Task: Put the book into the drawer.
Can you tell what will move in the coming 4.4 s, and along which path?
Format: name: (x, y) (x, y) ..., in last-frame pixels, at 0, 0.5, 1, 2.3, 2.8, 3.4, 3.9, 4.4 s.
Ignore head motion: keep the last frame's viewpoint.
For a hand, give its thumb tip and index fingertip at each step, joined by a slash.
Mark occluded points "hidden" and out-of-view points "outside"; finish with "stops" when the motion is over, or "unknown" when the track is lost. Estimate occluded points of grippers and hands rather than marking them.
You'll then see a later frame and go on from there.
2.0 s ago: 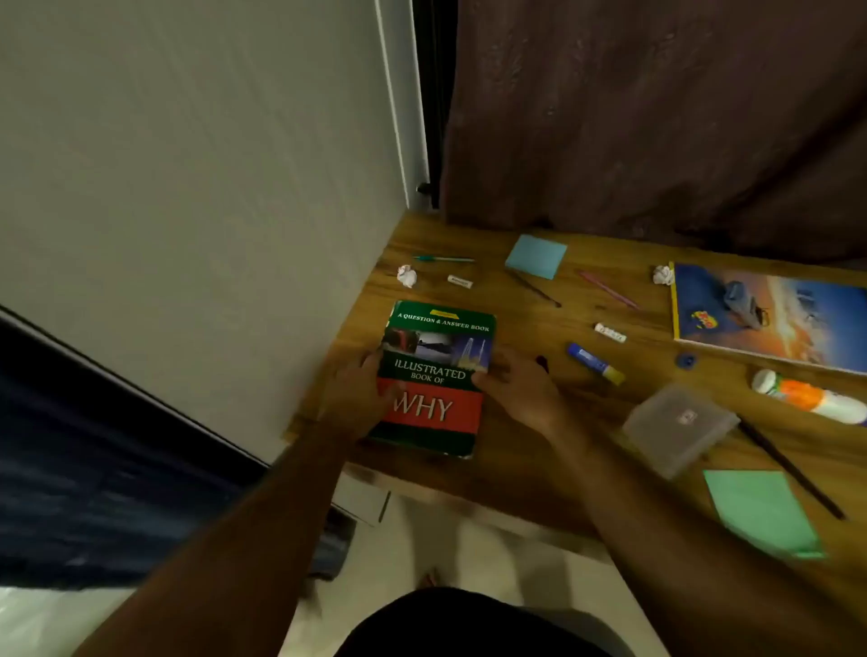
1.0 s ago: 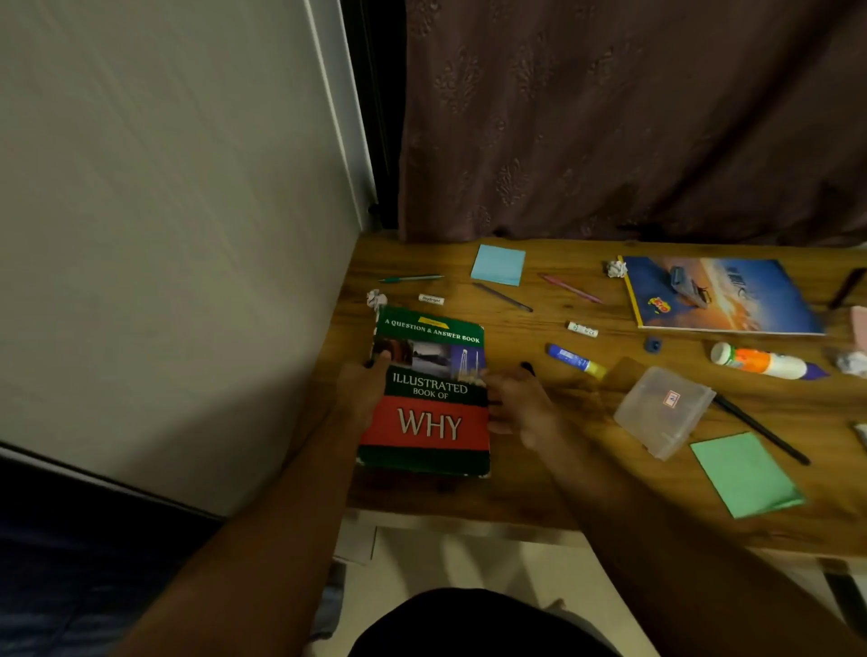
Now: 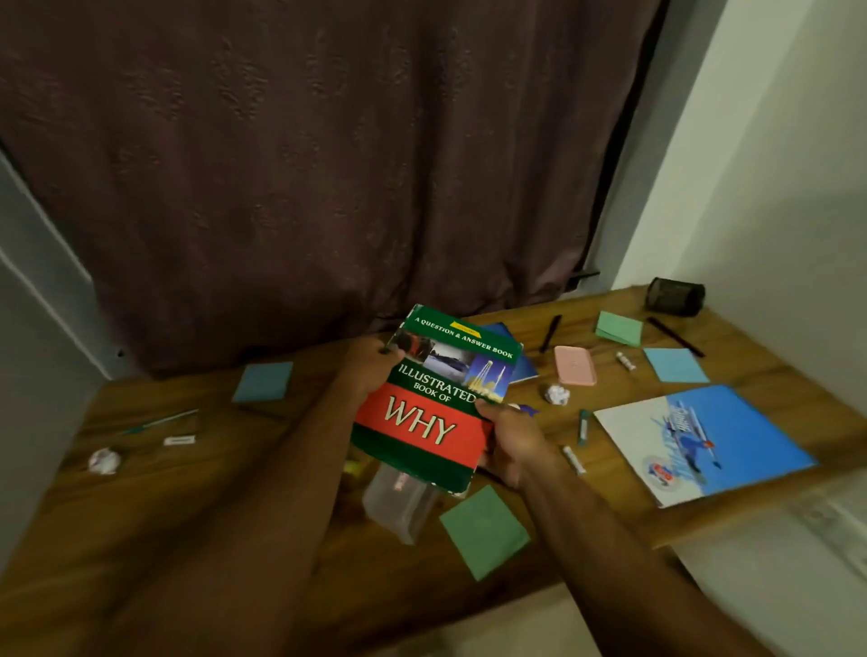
green and red Illustrated Book of Why: (436, 394) (459, 344) (459, 352) (467, 360) (473, 340) (586, 315) (709, 413) (705, 429)
dark blue notebook with yellow edge: (507, 351) (507, 351) hidden hidden (395, 409) (490, 396) (555, 466) (571, 496)
left hand: (400, 349)/(401, 359) (439, 299)/(439, 303) (455, 318)/(454, 321) (468, 327)/(465, 327) (480, 310)/(480, 297) (586, 275)/(583, 262) (710, 363)/(705, 354) (698, 387)/(684, 386)
right hand: (473, 404)/(468, 408) (466, 358)/(462, 370) (455, 349)/(452, 355) (476, 361)/(473, 367) (475, 354)/(471, 361) (597, 342)/(588, 351) (730, 442)/(721, 447) (747, 440)/(737, 452)

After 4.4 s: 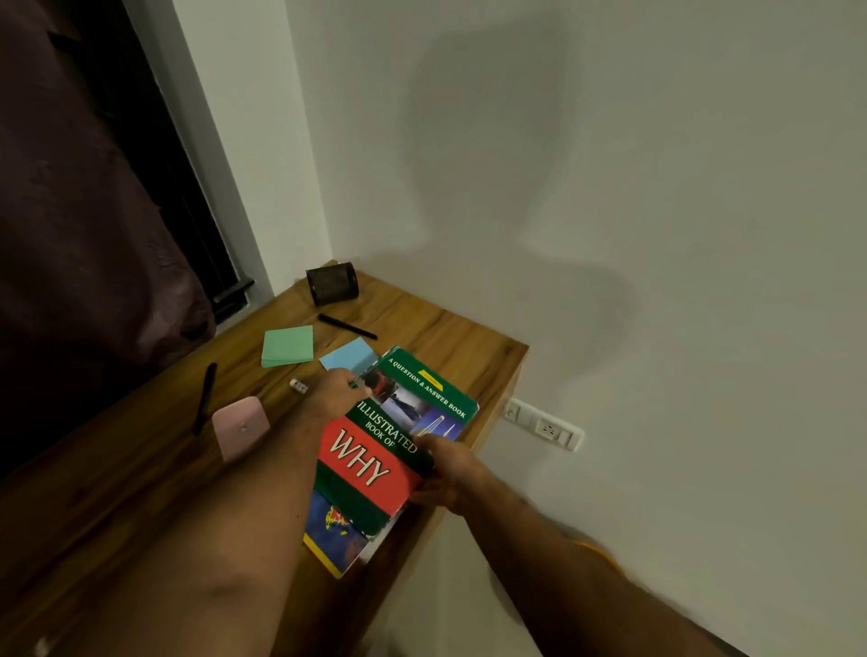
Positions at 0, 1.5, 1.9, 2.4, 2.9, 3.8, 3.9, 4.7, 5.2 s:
green and red Illustrated Book of Why: (386, 435) (401, 436) (405, 371) (386, 334) (391, 368) stops
dark blue notebook with yellow edge: (339, 530) (359, 528) (373, 464) (397, 411) (367, 286) (360, 298) stops
light blue and white notebook with skier: (375, 546) (388, 548) (423, 475) (398, 240) (391, 257) (368, 270) (380, 269) (368, 265) (365, 270)
left hand: (367, 392)/(357, 396) (384, 390)/(373, 396) (375, 333)/(371, 327) (340, 326)/(336, 317) (343, 358)/(329, 342) (361, 378)/(335, 365) (365, 382)/(336, 369) (355, 380)/(331, 367) (355, 398)/(332, 389)
right hand: (411, 440)/(414, 449) (424, 430)/(431, 438) (434, 378)/(447, 381) (422, 334)/(426, 324) (428, 355)/(429, 334) (426, 360)/(427, 340) (424, 364)/(424, 342) (424, 353)/(423, 337) (426, 359)/(427, 347)

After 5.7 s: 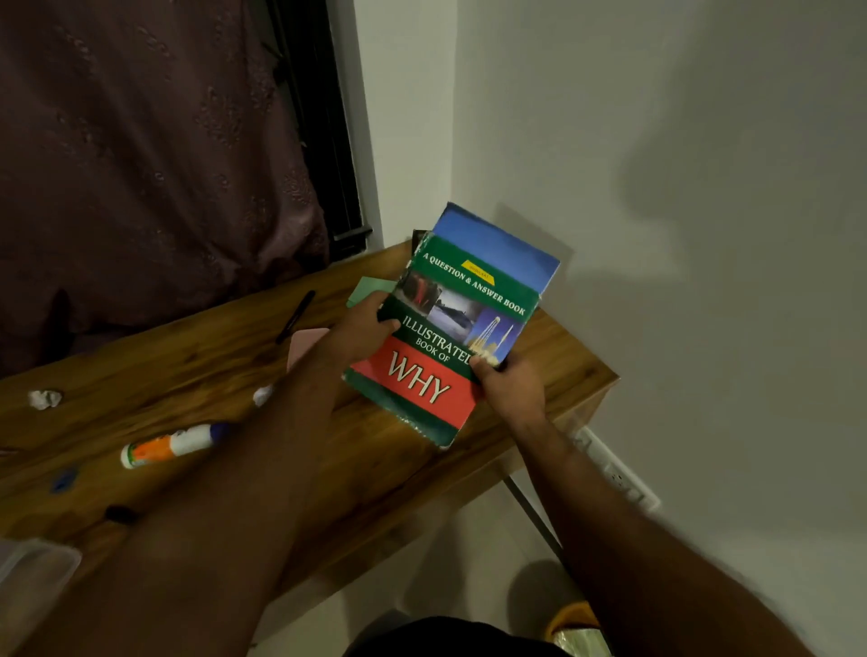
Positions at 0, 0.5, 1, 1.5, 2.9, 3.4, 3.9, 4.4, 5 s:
green and red Illustrated Book of Why: (442, 337) (440, 400) (436, 412) (428, 407) stops
dark blue notebook with yellow edge: (497, 248) (512, 353) (519, 372) (513, 367) stops
wooden desk drawer: hidden hidden hidden hidden (433, 523) (433, 523) (433, 523) (458, 534) (459, 531)
left hand: (395, 322)/(395, 302) (412, 367)/(412, 361) (411, 377)/(413, 369) (404, 372)/(401, 363) (363, 564)/(409, 563) (329, 583)/(378, 578) (316, 600)/(360, 555) (439, 591)/(448, 589) (466, 617)/(415, 549)
right hand: (475, 356)/(482, 361) (468, 419)/(469, 444) (450, 433)/(461, 450) (441, 434)/(452, 447) (527, 464)/(496, 503) (527, 461)/(489, 489) (520, 463)/(479, 485) (494, 533)/(504, 548) (494, 609)/(463, 516)

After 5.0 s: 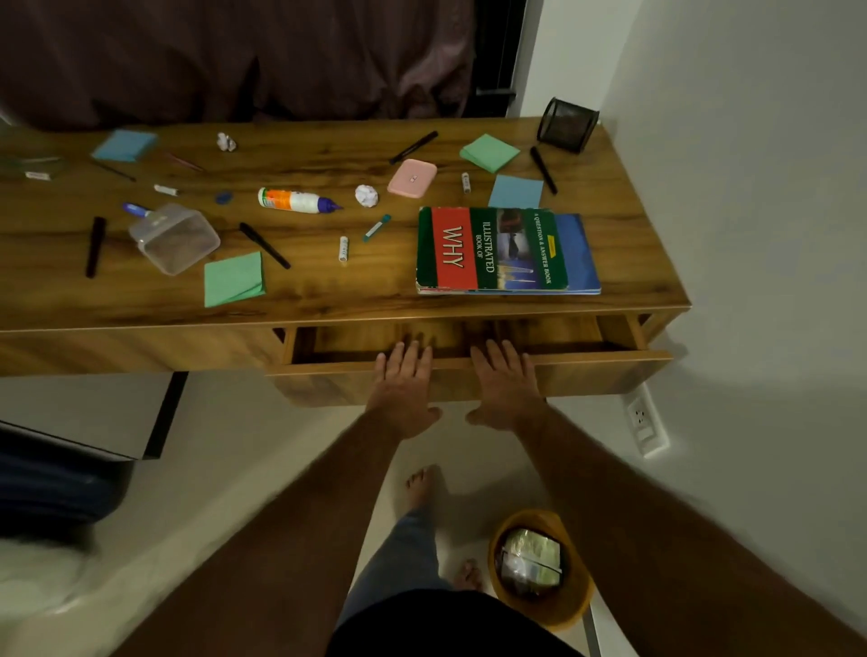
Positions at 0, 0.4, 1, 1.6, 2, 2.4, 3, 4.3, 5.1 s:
green and red Illustrated Book of Why: (490, 249) (490, 249) (490, 249) (490, 249) (490, 249) (493, 255) (491, 258) (506, 357) (499, 390)
dark blue notebook with yellow edge: (577, 252) (577, 252) (577, 252) (577, 252) (577, 252) (577, 253) (575, 254) (621, 331) (576, 357)
wooden desk drawer: (467, 360) (469, 379) (471, 403) (440, 396) stops
left hand: (442, 407)/(426, 345) (449, 441)/(427, 371) (452, 484)/(428, 411) (458, 413)/(448, 397) (461, 252)/(456, 245) (486, 206)/(479, 196) (484, 221)/(478, 219) (503, 300)/(492, 294) (475, 359)/(462, 372)
right hand: (465, 414)/(474, 343) (463, 443)/(477, 370) (465, 473)/(481, 409) (478, 418)/(488, 414) (512, 311)/(496, 322) (521, 277)/(491, 298) (512, 274)/(491, 291) (530, 396)/(515, 396) (552, 398)/(542, 409)

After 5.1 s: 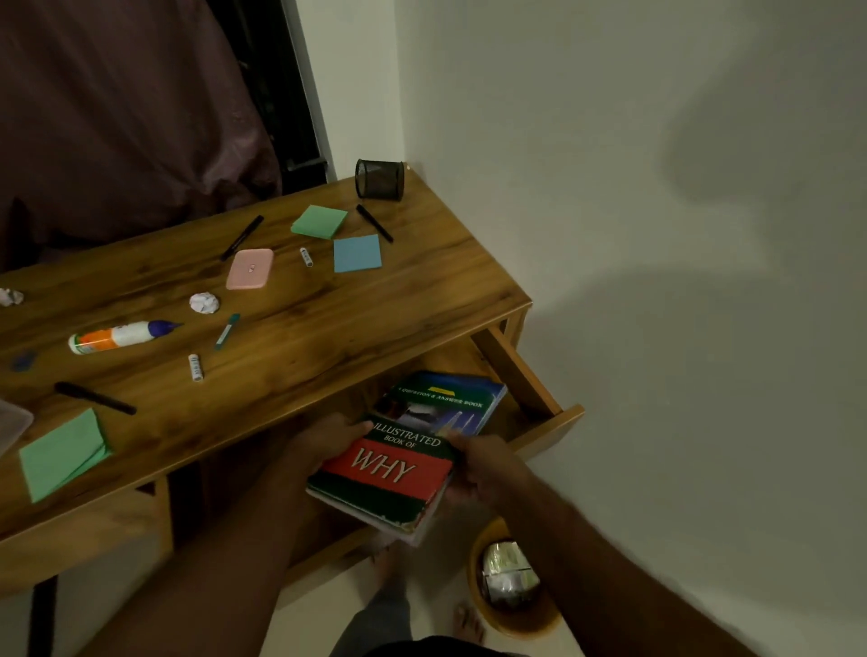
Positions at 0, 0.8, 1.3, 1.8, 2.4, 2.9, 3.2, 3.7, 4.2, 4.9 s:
green and red Illustrated Book of Why: (404, 444) (455, 419) (466, 418) (466, 416) (466, 405) (464, 393) (462, 388) (462, 375) stops
wooden desk drawer: (359, 481) (359, 481) (359, 481) (359, 481) (359, 481) (359, 481) (359, 481) (359, 481) (359, 481) (374, 452)
left hand: (371, 425)/(365, 442) (406, 423)/(406, 422) (422, 426)/(415, 419) (422, 426)/(418, 426) (424, 419)/(422, 419) (446, 420)/(433, 410) (452, 445)/(446, 427) (420, 438)/(412, 421) (265, 583)/(308, 583) (223, 532)/(269, 523)
right hand: (450, 434)/(446, 447) (460, 372)/(468, 377) (459, 363)/(470, 364) (466, 382)/(483, 373) (473, 412)/(484, 403) (464, 433)/(474, 425) (457, 450)/(465, 440) (470, 437)/(466, 444) (469, 464)/(466, 470) (456, 418)/(449, 433)

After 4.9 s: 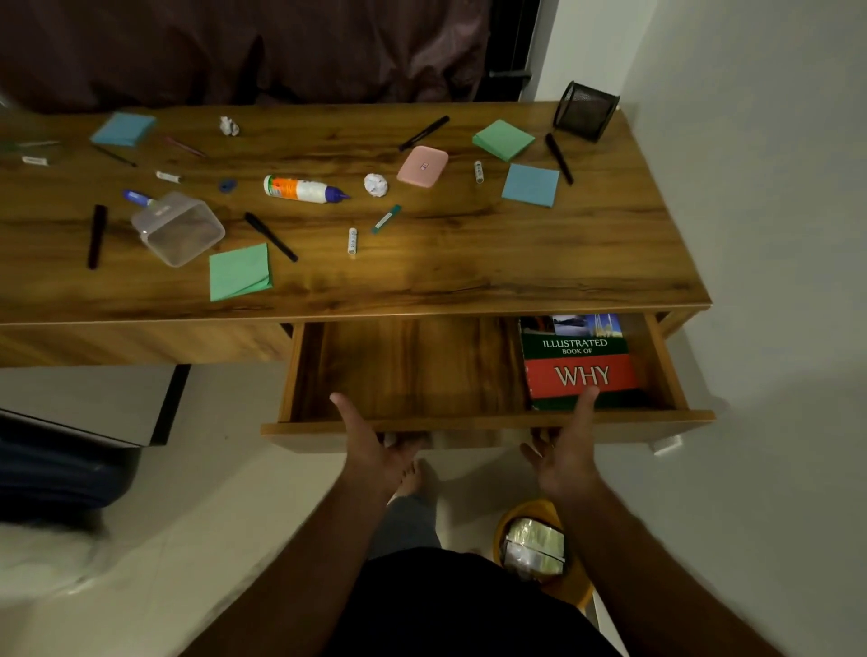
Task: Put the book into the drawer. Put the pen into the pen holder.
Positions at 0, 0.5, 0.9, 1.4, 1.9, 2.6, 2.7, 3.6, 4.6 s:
wooden desk drawer: (481, 383) (474, 342) (467, 317) (466, 311) hidden hidden hidden hidden hidden
black mesh pen holder: (585, 111) (585, 111) (585, 111) (585, 111) (585, 111) (578, 102) (576, 105) (515, 150) (452, 209)
left hand: (342, 388)/(371, 401) (350, 316)/(377, 338) (372, 274)/(375, 309) (459, 242)/(471, 267) (503, 154)/(500, 155) (540, 125)/(528, 129) (534, 129)/(523, 133) (527, 137)/(495, 133) (476, 221)/(433, 186)
right hand: (587, 387)/(559, 399) (572, 318)/(553, 342) (564, 275)/(548, 305) (494, 257)/(479, 282) (536, 174)/(538, 182) (564, 111)/(598, 67) (562, 120)/(594, 72) (510, 154)/(534, 118) (457, 232)/(471, 176)

